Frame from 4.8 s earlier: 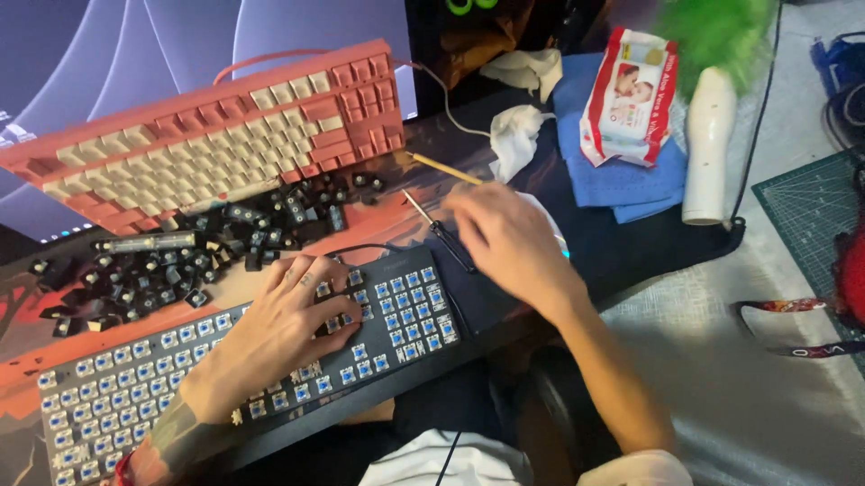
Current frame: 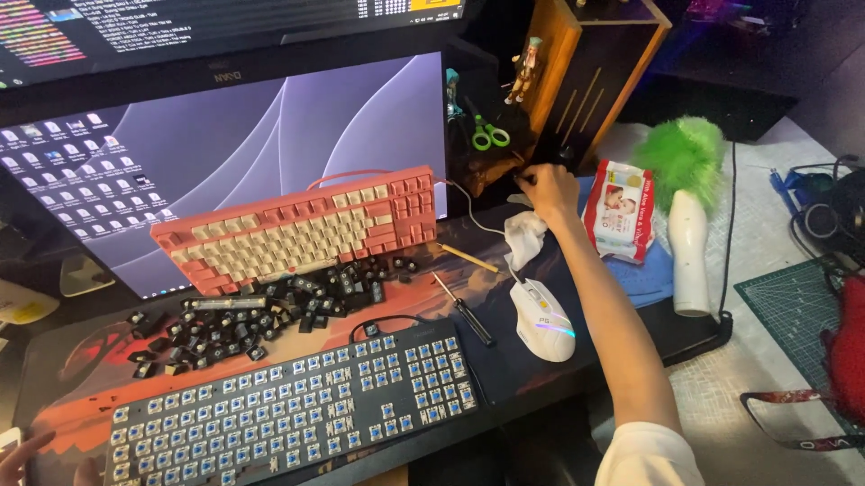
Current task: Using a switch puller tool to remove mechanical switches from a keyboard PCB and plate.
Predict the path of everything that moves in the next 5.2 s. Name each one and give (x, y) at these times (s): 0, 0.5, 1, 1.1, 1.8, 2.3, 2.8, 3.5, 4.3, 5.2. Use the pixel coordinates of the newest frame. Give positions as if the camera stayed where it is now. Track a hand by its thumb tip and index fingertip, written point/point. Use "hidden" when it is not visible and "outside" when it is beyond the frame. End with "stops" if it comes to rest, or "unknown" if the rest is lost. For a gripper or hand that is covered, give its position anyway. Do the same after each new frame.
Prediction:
black-handled screwdriver: (464, 309) (464, 309) (464, 309) (464, 309) (464, 299) (454, 417) (442, 410) (436, 383) (475, 292) (470, 296)
thin wooden-handled pick tool: (468, 257) (468, 257) (468, 257) (468, 257) (468, 257) (468, 257) (468, 257) (468, 257) hidden (438, 369)
right hand: (519, 179)/(524, 176) (528, 189)/(524, 185) (522, 187)/(521, 185) (521, 187)/(520, 185) (465, 322)/(460, 292) (442, 433)/(432, 404) (431, 430)/(420, 398) (431, 407)/(420, 378) (458, 283)/(469, 285) (427, 388)/(423, 366)

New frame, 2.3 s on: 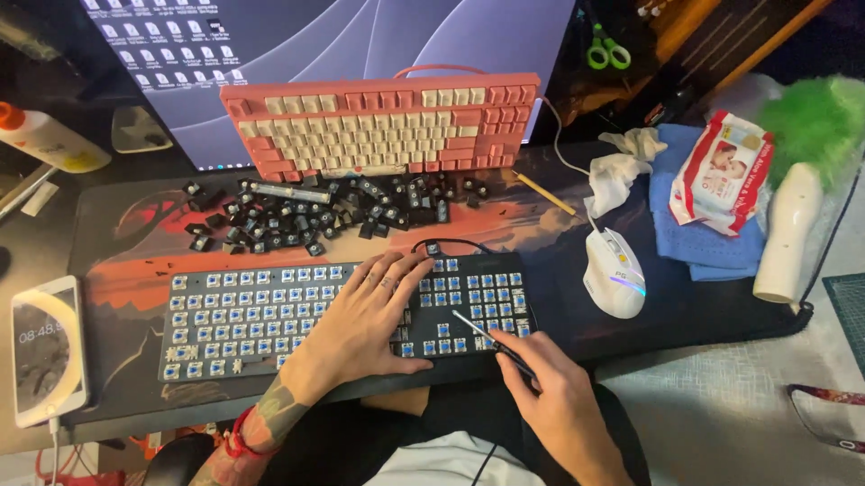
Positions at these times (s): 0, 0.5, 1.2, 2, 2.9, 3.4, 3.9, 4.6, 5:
black-handled screwdriver: (500, 348) (490, 340) (496, 313) (556, 229) stops
thin wooden-handled pick tool: (545, 193) (545, 193) (545, 193) hidden (512, 301) (506, 322) (496, 311) (476, 314) (508, 336)
left hand: (432, 369)/(430, 261) (433, 367)/(431, 277) (433, 364)/(431, 268) (431, 352)/(440, 259) (438, 349)/(437, 244) (434, 352)/(433, 251) (435, 352)/(431, 251) (431, 349)/(435, 252) (433, 348)/(439, 257)
right hand: (500, 363)/(494, 333) (487, 357)/(482, 325) (496, 336)/(491, 306) (545, 216)/(557, 221) (496, 317)/(494, 294) (476, 306)/(465, 294) (470, 301)/(468, 296) (463, 310)/(453, 304) (475, 321)/(476, 317)

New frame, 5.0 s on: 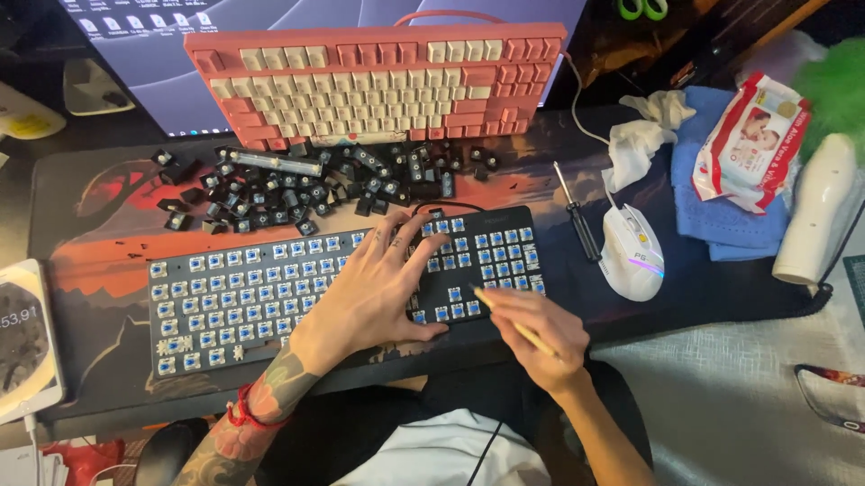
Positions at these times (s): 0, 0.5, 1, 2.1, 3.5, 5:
black-handled screwdriver: (576, 213) (576, 213) (576, 213) (584, 184) (504, 236) (474, 263)
thin wooden-handled pick tool: (522, 328) (507, 362) (500, 361) (531, 203) stops
left hand: (438, 336)/(445, 238) (442, 330)/(444, 245) (443, 330)/(444, 246) (443, 339)/(440, 215) (442, 343)/(433, 227) (435, 265)/(458, 253)
right hand: (485, 311)/(487, 307) (480, 355)/(483, 346) (477, 342)/(474, 340) (575, 200)/(577, 180) (498, 246)/(500, 238) (451, 287)/(444, 242)

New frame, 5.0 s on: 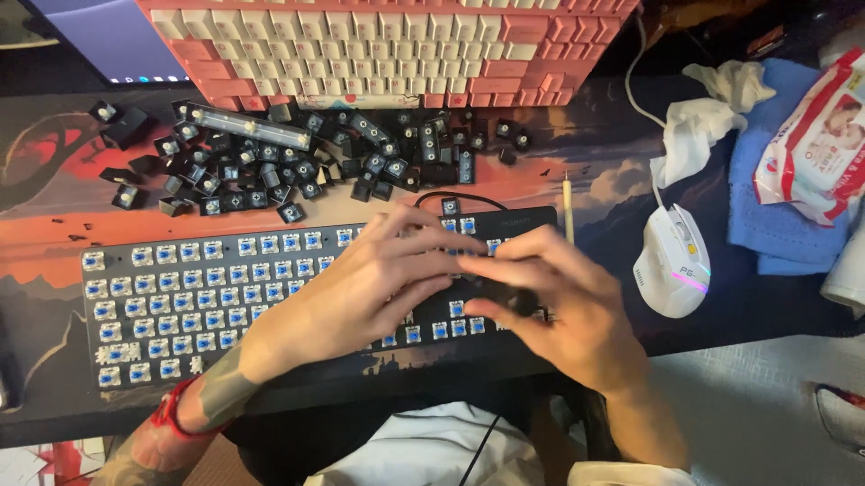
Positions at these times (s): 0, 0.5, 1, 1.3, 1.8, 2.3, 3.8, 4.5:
black-handled screwdriver: (503, 293) (484, 279) (488, 274) (505, 279) (508, 285) (513, 297) (490, 293) (516, 280)
left hand: (449, 284)/(479, 267) (474, 291)/(493, 276) (474, 295)/(500, 270) (502, 300)/(482, 269) (495, 312)/(500, 259) (493, 320)/(503, 274) (488, 302)/(460, 276) (506, 287)/(468, 269)
right hand: (468, 312)/(465, 261) (493, 290)/(497, 272) (496, 280)/(502, 260) (505, 311)/(501, 284) (502, 307)/(497, 276) (493, 315)/(491, 286) (466, 313)/(497, 281) (488, 291)/(505, 249)

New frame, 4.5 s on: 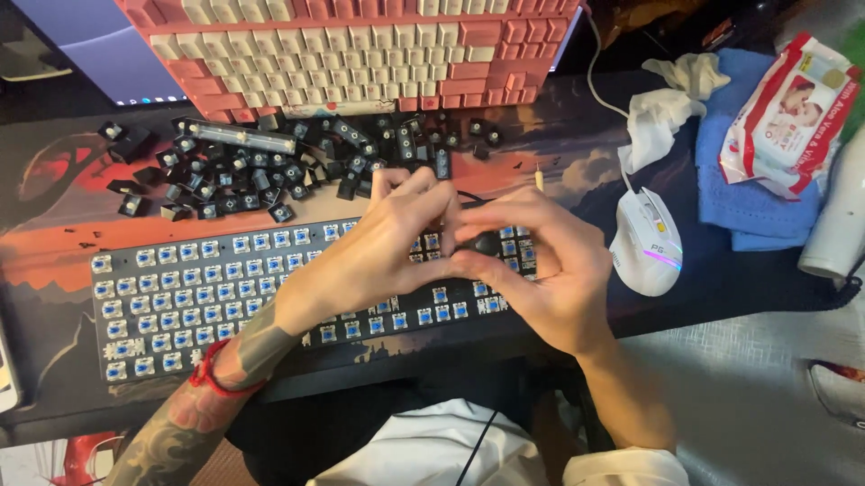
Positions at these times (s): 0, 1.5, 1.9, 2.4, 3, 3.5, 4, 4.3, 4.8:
black keyboard with exposed blue switches: (322, 292) (322, 292) (322, 292) (322, 292) (322, 292) (322, 292) (322, 292) (328, 284) (316, 317)
black-handled screwdriver: (478, 247) (411, 301) hidden hidden hidden hidden (581, 250) (562, 229) (532, 383)
left hand: (479, 262)/(443, 248) (423, 270)/(403, 174) (418, 269)/(408, 171) (425, 262)/(411, 173) (422, 260)/(410, 173) (420, 251)/(409, 172) (431, 272)/(403, 202) (394, 365)/(394, 221) (388, 393)/(375, 246)
right hand: (455, 259)/(467, 220) (484, 272)/(497, 276) (508, 250)/(368, 202) (540, 240)/(344, 219) (473, 259)/(379, 210) (460, 302)/(346, 239) (571, 245)/(572, 165) (548, 219)/(546, 194) (512, 337)/(519, 244)

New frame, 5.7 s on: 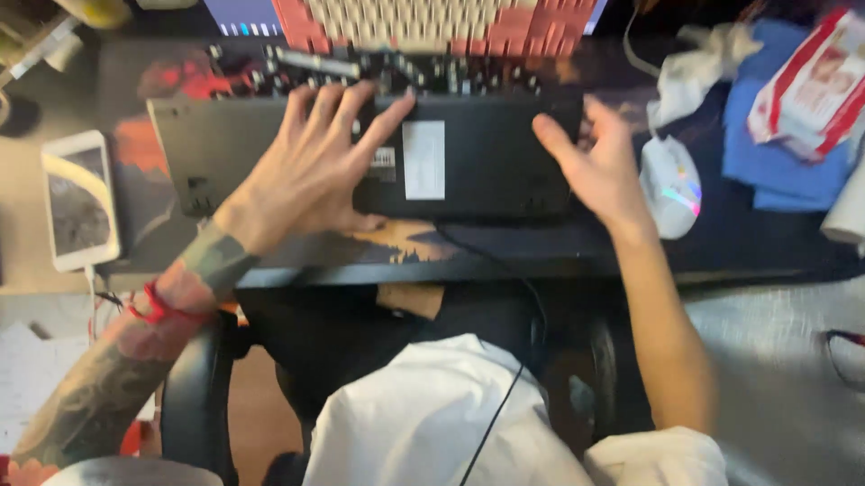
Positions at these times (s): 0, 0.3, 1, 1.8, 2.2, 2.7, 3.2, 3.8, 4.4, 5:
black keyboard with exposed blue switches: (368, 157) (368, 162) (336, 162) (337, 120) (333, 126) (334, 140) (331, 149) (333, 92) (323, 197) (317, 261)
left hand: (375, 224)/(405, 95) (386, 228)/(406, 109) (370, 235)/(406, 122) (366, 211)/(404, 66) (353, 215)/(411, 67) (365, 234)/(421, 96) (358, 228)/(402, 105) (308, 196)/(361, 33) (328, 236)/(406, 170) (356, 182)/(364, 196)
right hand: (538, 122)/(546, 118) (543, 135)/(551, 124) (546, 246)/(559, 105) (604, 91)/(558, 79) (585, 126)/(554, 100) (487, 241)/(501, 111) (491, 229)/(485, 124) (416, 333)/(388, 324) (415, 336)/(395, 333) (478, 79)/(482, 40)

